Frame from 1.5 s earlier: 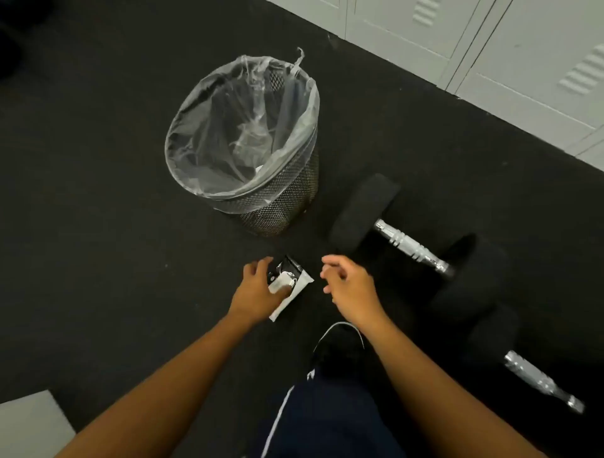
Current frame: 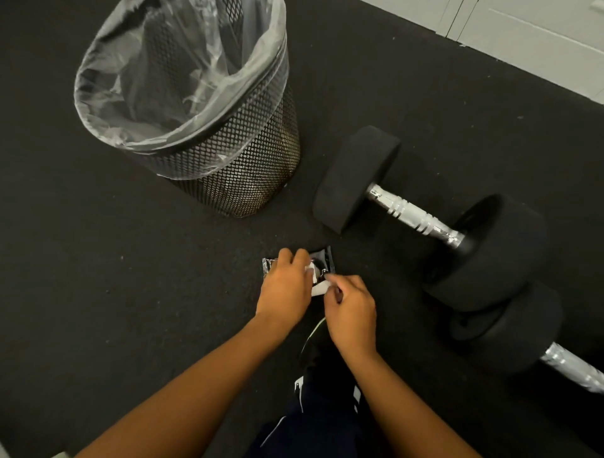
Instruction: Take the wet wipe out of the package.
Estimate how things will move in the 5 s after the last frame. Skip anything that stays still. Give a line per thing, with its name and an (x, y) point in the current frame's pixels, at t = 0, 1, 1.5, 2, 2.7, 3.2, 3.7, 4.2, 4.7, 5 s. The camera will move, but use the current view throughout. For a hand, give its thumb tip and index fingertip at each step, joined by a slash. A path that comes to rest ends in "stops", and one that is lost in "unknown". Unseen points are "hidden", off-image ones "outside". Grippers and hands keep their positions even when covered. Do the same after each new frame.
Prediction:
black and white wet wipe package: (300, 271) (300, 271) (300, 270) (299, 274) (299, 275) (298, 274) (290, 266) (262, 270) (257, 268) (257, 268)
white wet wipe: hidden hidden hidden hidden (294, 276) (295, 275) (306, 269) (311, 280) (320, 278) (362, 269)
left hand: (309, 268)/(304, 261) (326, 273)/(304, 263) (314, 268)/(306, 269) (298, 272)/(300, 278) (268, 284)/(272, 289) (274, 282)/(278, 290) (252, 278)/(262, 283) (251, 269)/(257, 273) (288, 251)/(308, 254) (337, 260)/(336, 262)
right hand: (331, 287)/(328, 272) (342, 275)/(345, 262) (329, 281)/(327, 265) (323, 298)/(326, 265) (298, 283)/(310, 270) (301, 273)/(303, 272) (328, 273)/(319, 268) (321, 269)/(318, 261) (323, 276)/(327, 258) (372, 268)/(373, 250)

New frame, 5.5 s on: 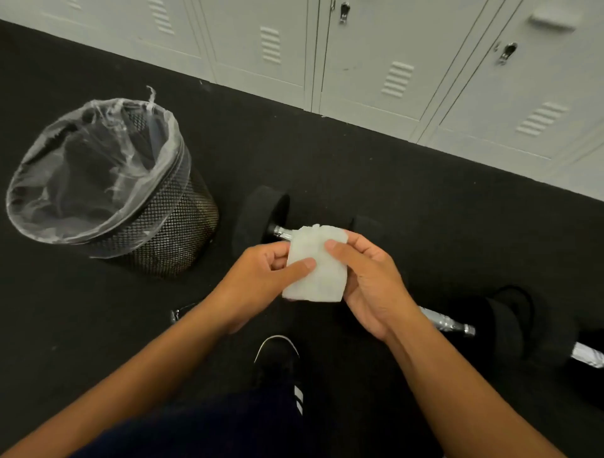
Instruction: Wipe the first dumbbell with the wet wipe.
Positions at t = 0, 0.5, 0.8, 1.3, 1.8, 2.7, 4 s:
white wet wipe: (316, 264) (467, 238) (570, 273) outside (591, 330) (594, 312) (577, 297)
left hand: (314, 261)/(318, 251) (441, 234)/(441, 233) (531, 267)/(523, 268) (580, 309)/(586, 299) (566, 326)/(579, 318) (576, 293)/(573, 296) (572, 292)/(573, 286)
right hand: (330, 247)/(324, 236) (468, 230)/(449, 219) (598, 275)/(565, 258) outside (587, 324)/outside outside (583, 313)/(595, 283)

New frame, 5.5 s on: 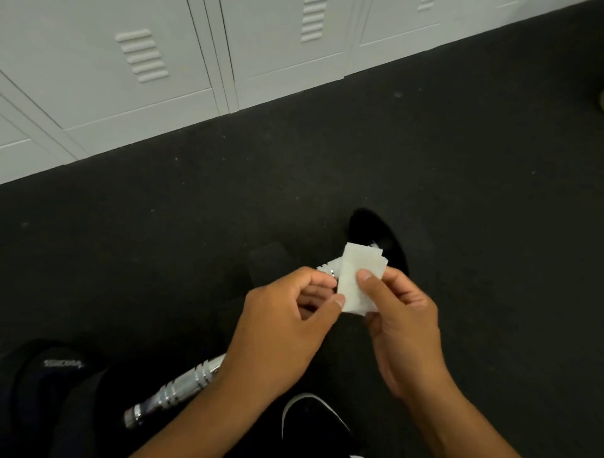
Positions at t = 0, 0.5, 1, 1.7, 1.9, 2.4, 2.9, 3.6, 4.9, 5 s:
white wet wipe: (361, 279) (360, 261) (343, 265) (343, 264) (355, 256) (353, 256) (338, 267) (355, 256) (349, 259) (348, 261)
left hand: (341, 298)/(342, 283) (313, 306)/(295, 247) (311, 302)/(290, 245) (300, 315)/(286, 261) (305, 310)/(290, 255) (303, 313)/(286, 259) (303, 310)/(287, 257) stops
right hand: (363, 277)/(356, 265) (370, 274)/(369, 254) (354, 300)/(348, 260) (344, 309)/(342, 258) (360, 296)/(363, 247) (354, 299)/(358, 247) (338, 311)/(333, 260) (363, 292)/(362, 246) (351, 308)/(352, 257) (351, 312)/(352, 261)

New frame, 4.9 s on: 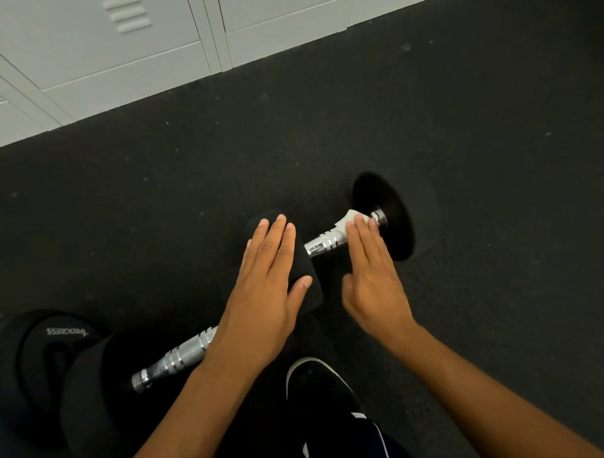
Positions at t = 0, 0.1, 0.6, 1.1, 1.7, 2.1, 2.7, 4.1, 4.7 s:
white wet wipe: (352, 225) (352, 227) (352, 226) (347, 227) (361, 218) (340, 231) (345, 227) (341, 232) (347, 230)
left hand: (307, 275)/(287, 219) (307, 274)/(287, 219) (306, 275)/(288, 221) (307, 276)/(289, 222) (304, 276)/(287, 222) (299, 269)/(290, 221) (360, 258)/(343, 216) (354, 256)/(345, 217) (361, 260)/(356, 216)
right hand: (354, 274)/(355, 222) (354, 278)/(356, 226) (344, 264)/(345, 228) (343, 264)/(343, 229) (356, 243)/(355, 218) (355, 250)/(349, 220) (390, 207)/(381, 180) (397, 201)/(384, 180) (393, 201)/(383, 183)

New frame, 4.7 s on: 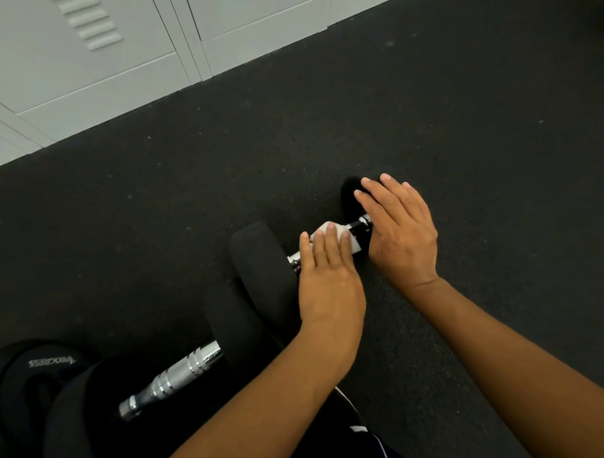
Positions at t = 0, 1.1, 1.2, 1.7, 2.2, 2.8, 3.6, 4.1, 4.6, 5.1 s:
white wet wipe: (333, 238) (357, 227) (339, 229) (338, 233) (337, 238) (328, 250) (325, 253) (321, 264) (328, 261) (330, 249)
left hand: (350, 268)/(341, 223) (356, 262)/(348, 211) (346, 262)/(324, 223) (340, 266)/(323, 219) (348, 281)/(348, 238) (311, 292)/(268, 200) (311, 294)/(271, 210) stops
right hand: (379, 205)/(367, 187) (377, 205)/(366, 188) (378, 205)/(366, 187) (381, 206)/(366, 190) (369, 271)/(365, 251) (339, 254)/(325, 241) (332, 264)/(320, 247) (324, 273)/(310, 254) (331, 270)/(314, 252) (338, 255)/(318, 227)

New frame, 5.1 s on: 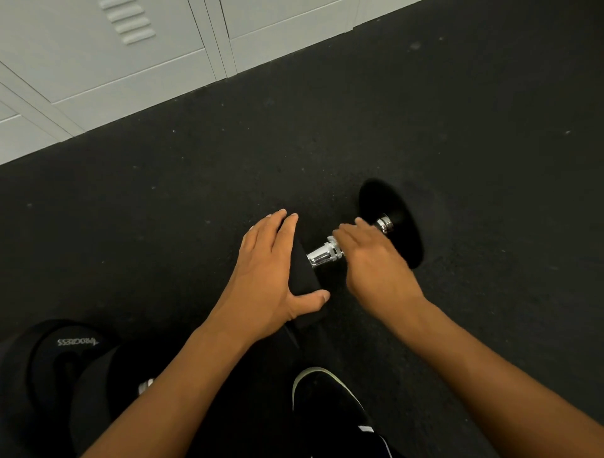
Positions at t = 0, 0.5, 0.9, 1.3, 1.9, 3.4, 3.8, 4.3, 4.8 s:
white wet wipe: (348, 250) (350, 240) hidden hidden hidden (339, 240) (360, 238) (363, 276) (368, 254)
right hand: (356, 257)/(337, 228) (349, 250)/(350, 227) (333, 265)/(330, 234) (315, 267)/(313, 239) (333, 246)/(334, 236) (346, 274)/(327, 241) (357, 257)/(362, 230) (374, 264)/(368, 258) (381, 249)/(368, 235)

